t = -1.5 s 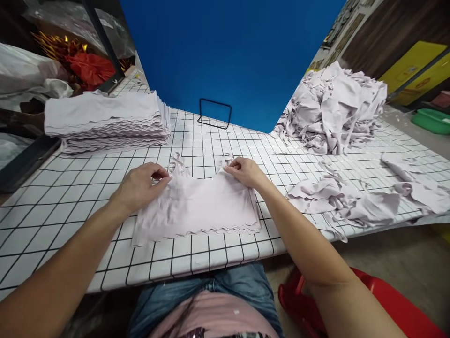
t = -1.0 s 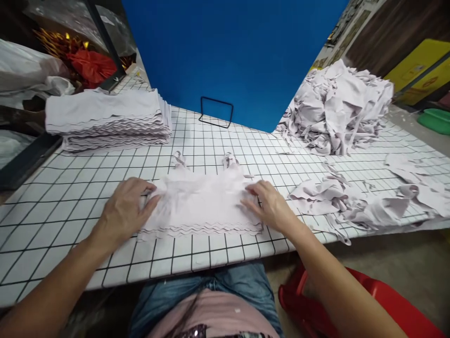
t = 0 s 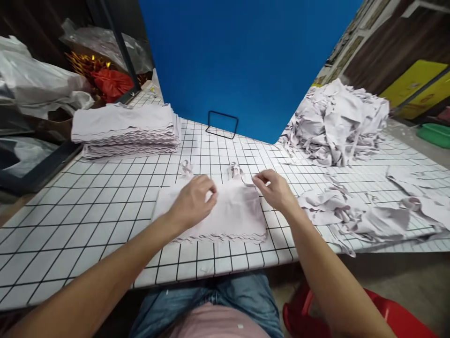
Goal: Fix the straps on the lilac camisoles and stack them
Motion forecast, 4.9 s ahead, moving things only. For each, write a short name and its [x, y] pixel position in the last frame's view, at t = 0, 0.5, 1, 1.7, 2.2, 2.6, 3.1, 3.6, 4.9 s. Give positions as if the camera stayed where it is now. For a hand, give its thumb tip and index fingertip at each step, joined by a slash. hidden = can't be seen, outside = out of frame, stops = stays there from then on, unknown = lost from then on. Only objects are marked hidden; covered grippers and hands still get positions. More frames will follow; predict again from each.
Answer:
small stack of lilac camisoles: [218, 212] [209, 213] [210, 214] [208, 212] [210, 213] [210, 213] [210, 214] [210, 216] [207, 212]
left hand: [213, 194]/[213, 197] [238, 193]/[241, 194] [239, 192]/[243, 189] [240, 192]/[243, 179] [241, 183]/[241, 188] [239, 181]/[241, 182] [229, 185]/[233, 187] [231, 198]/[226, 199] [231, 196]/[233, 193]
right hand: [253, 180]/[254, 186] [247, 187]/[245, 192] [243, 185]/[250, 191] [259, 212]/[253, 216] [239, 179]/[239, 182] [238, 178]/[238, 180] [233, 181]/[231, 182] [232, 186]/[234, 190] [243, 181]/[236, 181]

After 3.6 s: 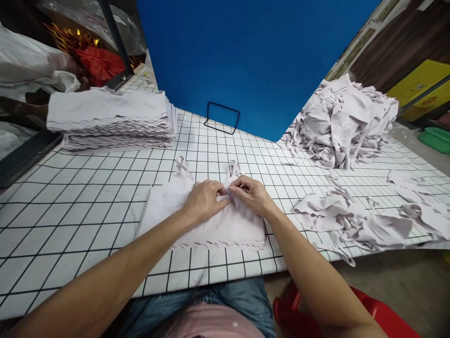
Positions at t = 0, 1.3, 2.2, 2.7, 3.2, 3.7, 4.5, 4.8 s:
small stack of lilac camisoles: [205, 220] [202, 216] [195, 211] [205, 220] [198, 220] [193, 221] [194, 221] [190, 227]
left hand: [229, 200]/[223, 201] [229, 199]/[231, 194] [243, 225]/[252, 206] [207, 215]/[218, 194] [193, 218]/[205, 196] [193, 219]/[205, 196] [194, 219]/[204, 198] [194, 219]/[201, 207]
right hand: [231, 187]/[232, 191] [243, 182]/[235, 182] [233, 162]/[238, 160] [198, 162]/[203, 168] [177, 159]/[186, 164] [164, 158]/[173, 164] [167, 177]/[175, 177] [177, 205]/[186, 205]

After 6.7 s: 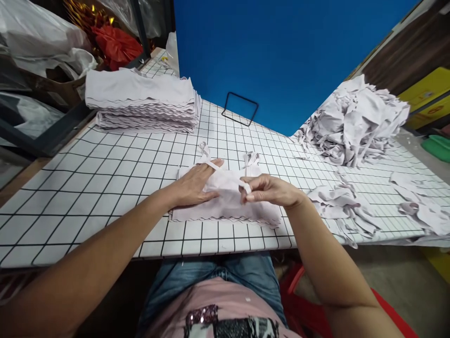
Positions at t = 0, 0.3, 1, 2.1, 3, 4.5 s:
left hand: [221, 193]/[224, 162] [214, 171]/[211, 141] [206, 164]/[207, 168] [214, 181]/[209, 185] [212, 181]/[209, 186] [192, 193]/[188, 193]
right hand: [246, 201]/[241, 204] [222, 165]/[229, 173] [214, 151]/[218, 152] [212, 175]/[212, 178] [212, 177]/[214, 181] [273, 196]/[278, 201]

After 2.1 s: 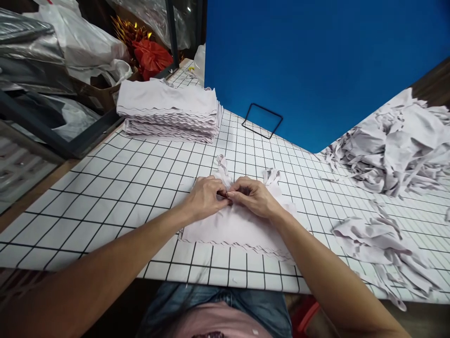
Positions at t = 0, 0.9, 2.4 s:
small stack of lilac camisoles: [236, 223] [234, 224] [250, 230]
left hand: [229, 199]/[224, 203] [228, 199]/[224, 203] [206, 213]/[202, 212]
right hand: [230, 193]/[229, 196] [229, 196]/[230, 200] [301, 231]/[305, 236]

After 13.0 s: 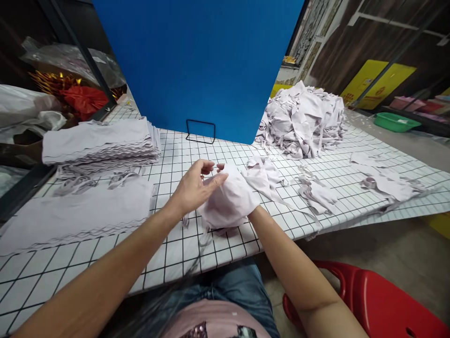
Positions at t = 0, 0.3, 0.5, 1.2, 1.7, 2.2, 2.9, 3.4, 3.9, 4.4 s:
lilac scalloped camisole: [229, 199] [225, 193] [227, 184] [227, 198] [211, 145] [241, 167] [228, 132] [222, 152] [215, 176] [216, 204]
left hand: [226, 177]/[220, 170] [231, 158]/[227, 167] [224, 137]/[218, 149] [245, 164]/[236, 168] [160, 40]/[155, 51] [174, 94]/[169, 109] [172, 96]/[166, 103] [177, 111]/[175, 113] [167, 182]/[173, 183] [164, 221]/[174, 222]

